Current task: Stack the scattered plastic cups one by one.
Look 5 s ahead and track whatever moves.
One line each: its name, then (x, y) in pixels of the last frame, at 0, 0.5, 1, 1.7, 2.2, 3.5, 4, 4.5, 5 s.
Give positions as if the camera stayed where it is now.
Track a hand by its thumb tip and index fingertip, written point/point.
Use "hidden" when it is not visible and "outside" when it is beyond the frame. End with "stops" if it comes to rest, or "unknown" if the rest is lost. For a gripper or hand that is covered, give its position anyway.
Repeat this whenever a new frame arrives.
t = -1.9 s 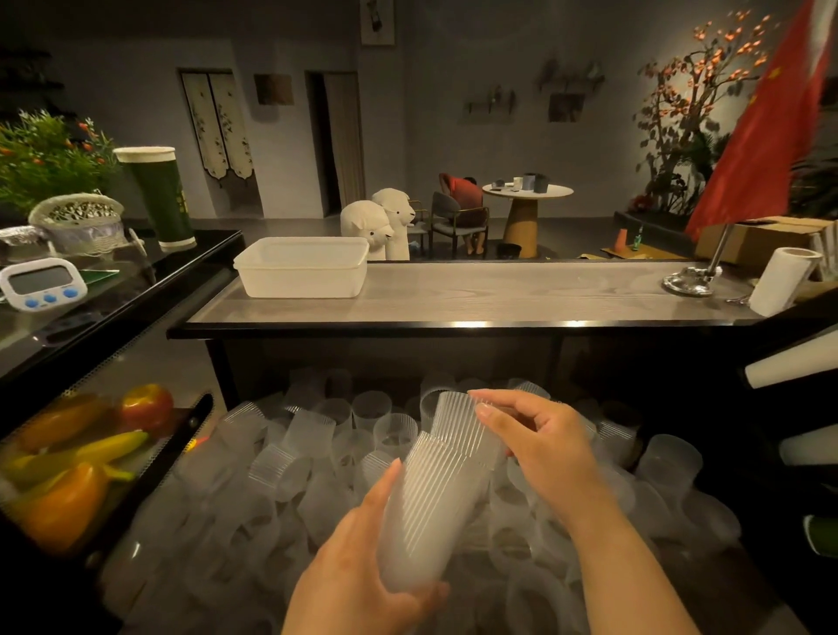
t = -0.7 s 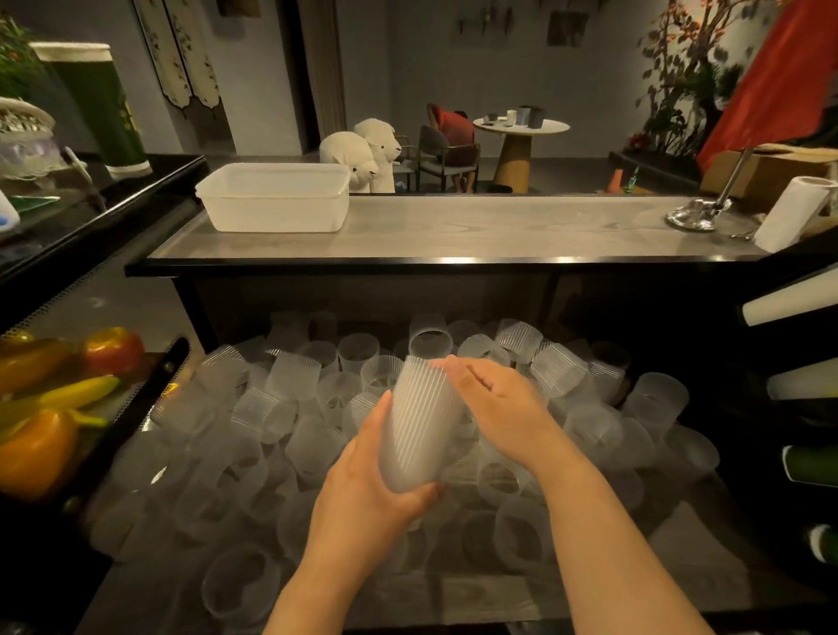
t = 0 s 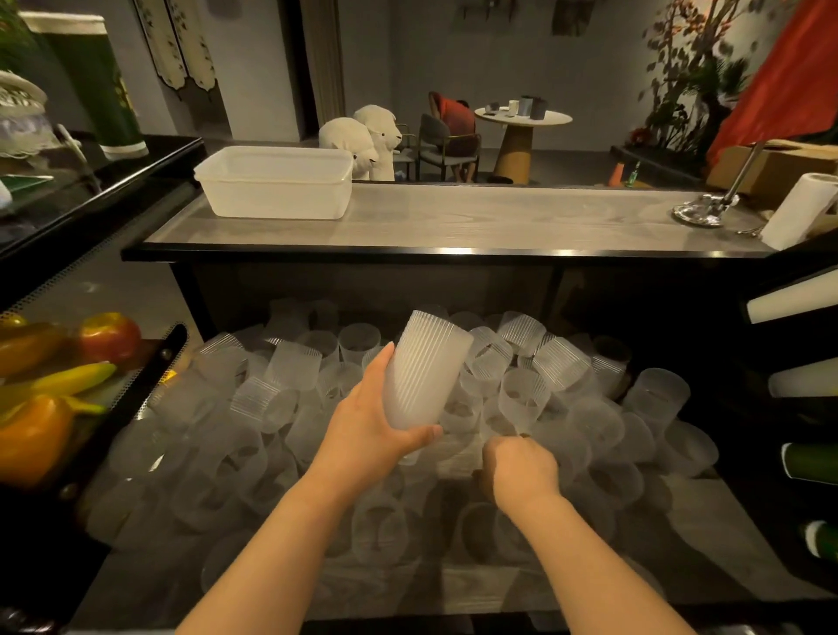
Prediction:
stack of ribbed translucent plastic cups: (424, 372) (424, 361) (420, 369) (414, 364) (382, 365) (405, 385) (407, 388) (391, 374) (354, 360)
ribbed translucent plastic cup: (496, 441) (480, 445) (478, 290) (427, 330) hidden hidden hidden hidden hidden
ribbed translucent plastic cup: hidden hidden hidden hidden (406, 457) (474, 324) (443, 311) (402, 336) hidden
left hand: (442, 429)/(388, 339) (442, 418)/(389, 328) (433, 429)/(388, 337) (428, 427)/(383, 334) (397, 422)/(345, 340) (417, 456)/(372, 355) (420, 460)/(376, 357) (408, 440)/(354, 348) (372, 421)/(316, 343)
right hand: (489, 465)/(493, 458) (488, 444)/(493, 446) (512, 276)/(503, 276) (440, 303)/(443, 340) (402, 446)/(408, 449) (505, 304)/(496, 294) (473, 296)/(459, 278) (434, 325)/(420, 293) (367, 495)/(363, 474)

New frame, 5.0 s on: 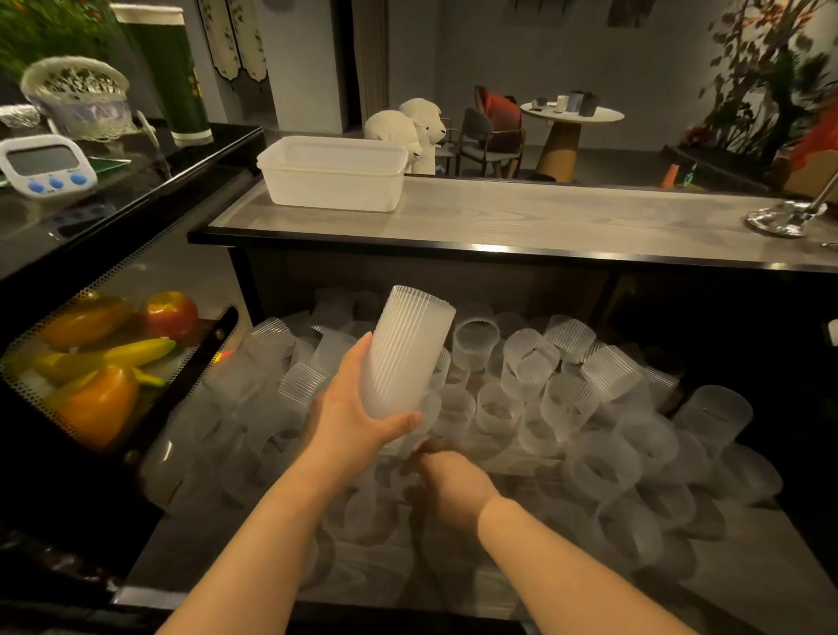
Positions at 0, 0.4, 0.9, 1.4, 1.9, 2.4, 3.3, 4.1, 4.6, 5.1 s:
stack of ribbed translucent plastic cups: (406, 354) (399, 359) (449, 379) (462, 389) (455, 383) (449, 386) (481, 399) (510, 389) (503, 397) (495, 397)
ribbed translucent plastic cup: (412, 474) (419, 463) (527, 328) (492, 328) (470, 349) hidden hidden hidden hidden hidden
ribbed translucent plastic cup: (611, 372) (611, 372) (611, 372) (611, 372) (611, 372) (608, 368) (569, 321) (550, 351) hidden hidden
ribbed translucent plastic cup: (604, 462) (604, 462) (604, 462) (604, 462) (604, 462) (604, 462) (604, 462) (604, 462) (594, 466) (601, 344)
left hand: (421, 415)/(370, 333) (414, 416)/(357, 336) (455, 440)/(414, 353) (468, 450)/(432, 359) (465, 444)/(422, 360) (457, 447)/(413, 361) (481, 465)/(452, 367) (506, 461)/(476, 357) (497, 466)/(464, 363) (491, 471)/(457, 362)
right hand: (407, 488)/(403, 467) (423, 471)/(429, 461) (549, 309)/(546, 321) (511, 306)/(500, 289) (487, 326)/(471, 317) (581, 393)/(635, 356) (571, 306)/(554, 288) (560, 321)/(518, 326) (583, 477)/(608, 476) (631, 342)/(628, 348)

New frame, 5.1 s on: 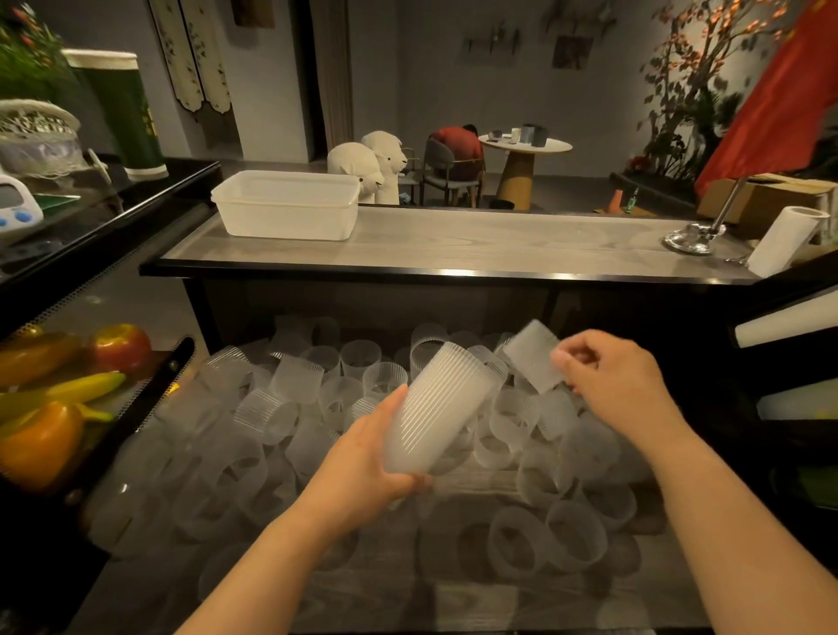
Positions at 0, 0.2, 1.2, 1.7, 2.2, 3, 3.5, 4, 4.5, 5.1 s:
stack of ribbed translucent plastic cups: (439, 410) (444, 409) (413, 380) (404, 386) (419, 394) (436, 391) (416, 387) (424, 397) (447, 407) (413, 381)
ribbed translucent plastic cup: (534, 356) (504, 330) hidden hidden hidden hidden hidden hidden hidden hidden
ribbed translucent plastic cup: hidden hidden (483, 368) (479, 367) (485, 323) (463, 351) hidden hidden hidden hidden
ribbed translucent plastic cup: hidden hidden hidden hidden hidden (509, 413) (509, 416) (527, 369) (482, 323) hidden
left hand: (436, 480)/(403, 379) (441, 483)/(407, 378) (417, 444)/(374, 359) (405, 451)/(368, 368) (417, 458)/(386, 370) (438, 465)/(398, 369) (428, 459)/(376, 368) (425, 478)/(395, 386) (442, 494)/(413, 387) (423, 459)/(379, 375)
right hand: (558, 352)/(556, 358) (530, 316)/(528, 319) (502, 371)/(495, 344) (500, 350)/(488, 353) (497, 324)/(480, 316) (466, 336)/(450, 337) (502, 448)/(503, 420) (542, 343)/(542, 362) (507, 296)/(492, 297) (491, 304)/(474, 302)

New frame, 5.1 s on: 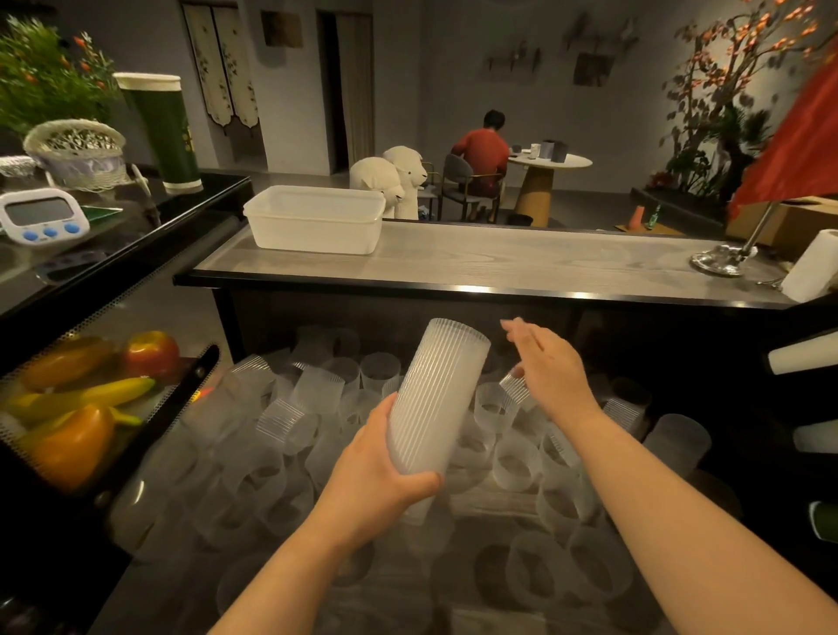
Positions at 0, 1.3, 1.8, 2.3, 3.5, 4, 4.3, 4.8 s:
stack of ribbed translucent plastic cups: (436, 398) (426, 410) (451, 414) (442, 404) (432, 416) (452, 421) (447, 410) (402, 399)
ribbed translucent plastic cup: (519, 386) (500, 380) (487, 333) (461, 357) hidden hidden hidden hidden
ribbed translucent plastic cup: hidden hidden hidden hidden (522, 382) (491, 343) (470, 358) hidden
left hand: (446, 479)/(402, 391) (433, 485)/(400, 401) (447, 498)/(414, 401) (447, 484)/(407, 394) (432, 491)/(405, 409) (451, 501)/(423, 408) (448, 494)/(415, 402) (415, 474)/(373, 403)
right hand: (516, 323)/(498, 320) (518, 375)/(514, 378) (513, 314)/(503, 320) (492, 327)/(470, 320) (520, 372)/(539, 360) (508, 329)/(502, 314) (488, 339)/(475, 326) (473, 426)/(476, 412)

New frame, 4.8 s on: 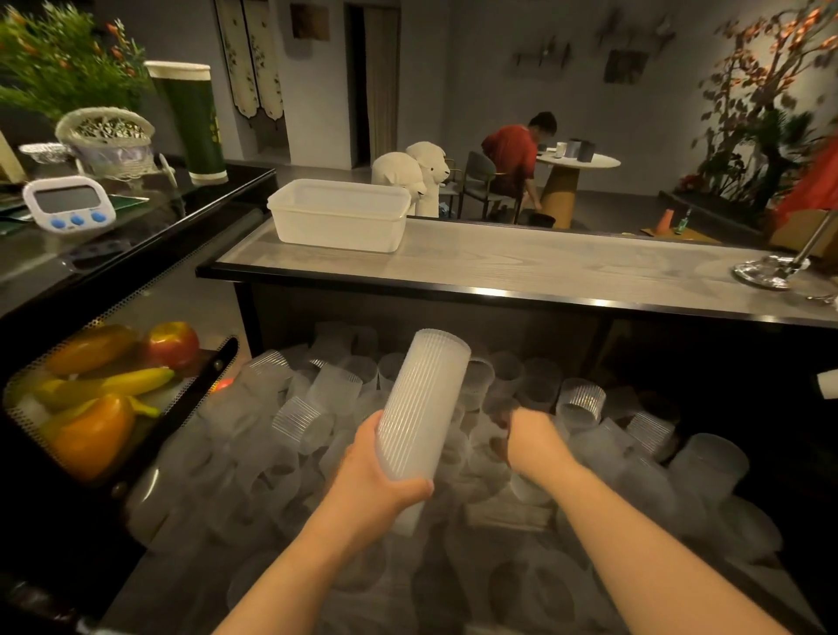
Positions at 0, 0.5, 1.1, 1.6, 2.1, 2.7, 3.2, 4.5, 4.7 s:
stack of ribbed translucent plastic cups: (423, 406) (412, 408) (461, 421) (464, 413) (441, 408) (442, 405) (467, 416) (476, 406) (463, 395)
ribbed translucent plastic cup: (492, 445) (487, 455) (523, 326) (490, 354) hidden hidden hidden hidden hidden
ribbed translucent plastic cup: hidden hidden (543, 482) (543, 482) (528, 471) (545, 381) (544, 327) (529, 323) (503, 326)
left hand: (435, 487)/(393, 408) (422, 484)/(379, 408) (457, 511)/(424, 409) (464, 508)/(425, 407) (445, 494)/(407, 402) (444, 493)/(406, 401) (466, 517)/(427, 404) (472, 511)/(439, 403) (463, 498)/(425, 393)
right hand: (494, 436)/(496, 421) (484, 476)/(483, 457) (546, 304)/(542, 301) (510, 331)/(494, 326) (530, 473)/(525, 467) (559, 359)/(554, 359) (559, 305)/(548, 312) (548, 295)/(531, 290) (517, 299)/(499, 297)

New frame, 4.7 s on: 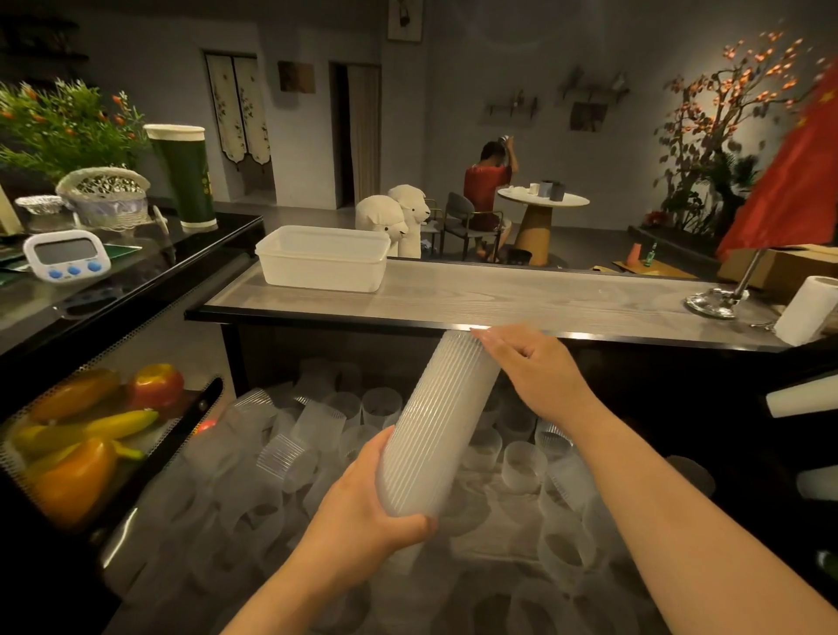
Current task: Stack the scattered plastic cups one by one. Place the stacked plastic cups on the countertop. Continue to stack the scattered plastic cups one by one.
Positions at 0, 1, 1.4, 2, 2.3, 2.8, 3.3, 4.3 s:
stack of ribbed translucent plastic cups: (437, 424) (419, 323) (438, 229) (420, 224) stops
ribbed translucent plastic cup: hidden (379, 437) (379, 437) (381, 449) (382, 454) stops
ribbed translucent plastic cup: (287, 462) (287, 462) (287, 462) (287, 462) (287, 462) (287, 462) (291, 459) (283, 440)
left hand: (440, 524)/(403, 424) (423, 429)/(356, 349) (418, 394)/(367, 324) (435, 389)/(403, 337) (425, 409)/(396, 365) (340, 447)/(320, 429) (301, 473)/(255, 443) (298, 443)/(260, 402)
right hand: (484, 334)/(469, 333) (403, 320)/(462, 264) (414, 238)/(467, 194) (400, 244)/(458, 214) (425, 311)/(436, 290) (367, 480)/(392, 442) (376, 469)/(404, 428) (393, 462)/(423, 433)

